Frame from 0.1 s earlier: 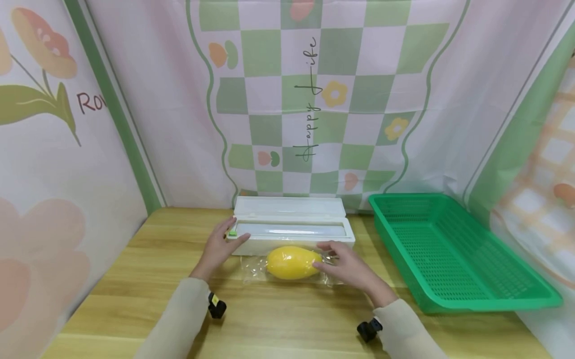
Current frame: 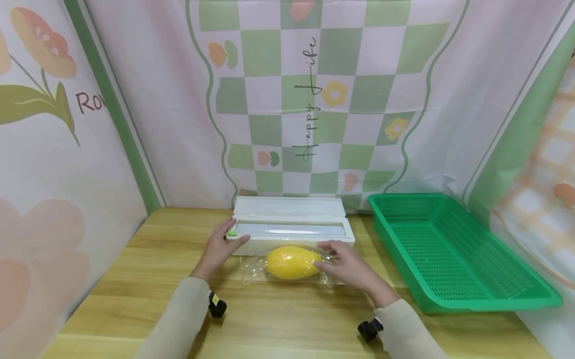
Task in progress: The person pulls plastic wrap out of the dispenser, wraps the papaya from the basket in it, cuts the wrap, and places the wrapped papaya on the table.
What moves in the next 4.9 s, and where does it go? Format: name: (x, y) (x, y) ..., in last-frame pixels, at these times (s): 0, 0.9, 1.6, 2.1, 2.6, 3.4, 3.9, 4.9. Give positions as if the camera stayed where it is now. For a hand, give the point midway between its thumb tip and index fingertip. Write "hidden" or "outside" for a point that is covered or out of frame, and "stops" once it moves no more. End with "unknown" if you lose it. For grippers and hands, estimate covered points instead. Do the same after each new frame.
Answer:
small green cutter slider: (233, 235) (233, 235) hidden hidden hidden hidden (252, 235) (275, 235)
right hand: (328, 253) (275, 228) (243, 233) (248, 236) (253, 234) (254, 234) (265, 236) (288, 237)

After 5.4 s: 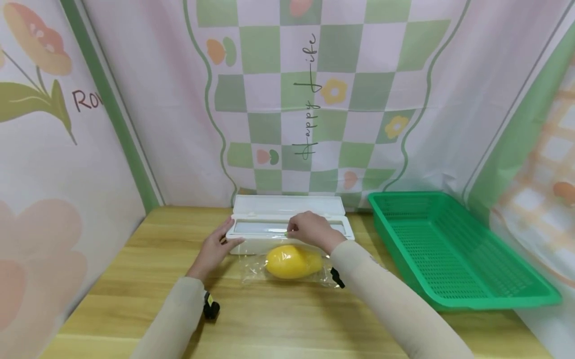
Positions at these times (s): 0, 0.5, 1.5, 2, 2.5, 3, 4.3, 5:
small green cutter slider: (288, 233) (296, 233) (329, 235) (342, 235) (347, 235) stops
left hand: (250, 227) (250, 227) (250, 227) (250, 228) (251, 227) (250, 227) (297, 261) (298, 267)
right hand: (300, 235) (309, 235) (341, 237) (353, 236) (361, 236) (361, 237) (319, 263) (318, 264)

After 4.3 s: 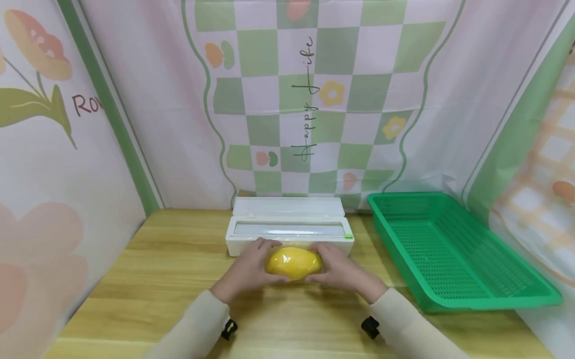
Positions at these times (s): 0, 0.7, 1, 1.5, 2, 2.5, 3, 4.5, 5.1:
yellow papaya: (293, 263) (295, 267) (292, 267) (291, 265) (292, 262) (293, 262) (294, 263) (296, 279) (292, 275)
clear plastic wrap sheet: (293, 263) (295, 266) (292, 267) (291, 265) (292, 263) (293, 264) (294, 265) (298, 280) (292, 276)
left hand: (296, 262) (298, 268) (295, 266) (294, 263) (293, 259) (295, 257) (294, 258) (296, 278) (296, 274)

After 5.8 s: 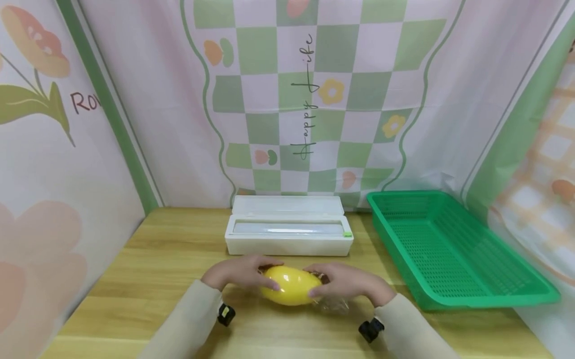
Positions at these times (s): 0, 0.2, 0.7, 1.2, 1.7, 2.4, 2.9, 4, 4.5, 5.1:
clear plastic wrap sheet: (296, 288) (296, 285) (299, 286) (298, 289) (291, 297) (289, 299) (292, 287) stops
left hand: (295, 275) (294, 271) (294, 267) (290, 271) (292, 273) (290, 312) (304, 308) (301, 296) stops
right hand: (315, 283) (317, 279) (314, 276) (312, 275) (305, 270) (301, 269) (303, 268) (317, 307) (311, 293) (308, 300)

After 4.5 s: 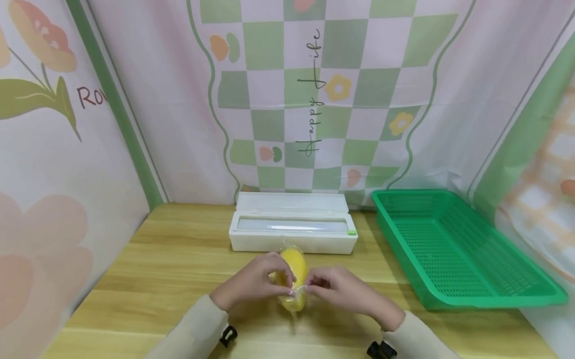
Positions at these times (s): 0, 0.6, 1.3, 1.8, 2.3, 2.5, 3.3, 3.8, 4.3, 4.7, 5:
left hand: (304, 290) (306, 291) (305, 289) (306, 284) (309, 282) (307, 275) (301, 284) (301, 282) (304, 278) (299, 264) (303, 269)
right hand: (315, 291) (311, 298) (315, 292) (314, 288) (315, 282) (312, 269) (309, 266) (308, 268) (306, 265) (305, 270) (303, 279)

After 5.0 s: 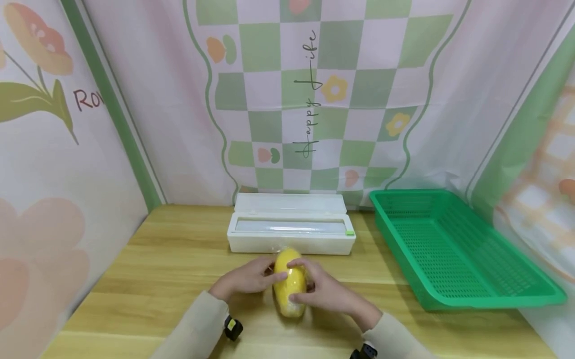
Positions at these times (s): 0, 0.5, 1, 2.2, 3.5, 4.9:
yellow papaya: (290, 283) (288, 284) (288, 283) (291, 283) (294, 273) (297, 273)
clear plastic wrap sheet: (290, 283) (288, 284) (288, 282) (291, 284) (294, 274) (297, 274)
left hand: (301, 270) (304, 269) (304, 264) (309, 261) (306, 266) (303, 271)
right hand: (301, 280) (300, 283) (299, 284) (301, 277) (314, 273) (320, 259)

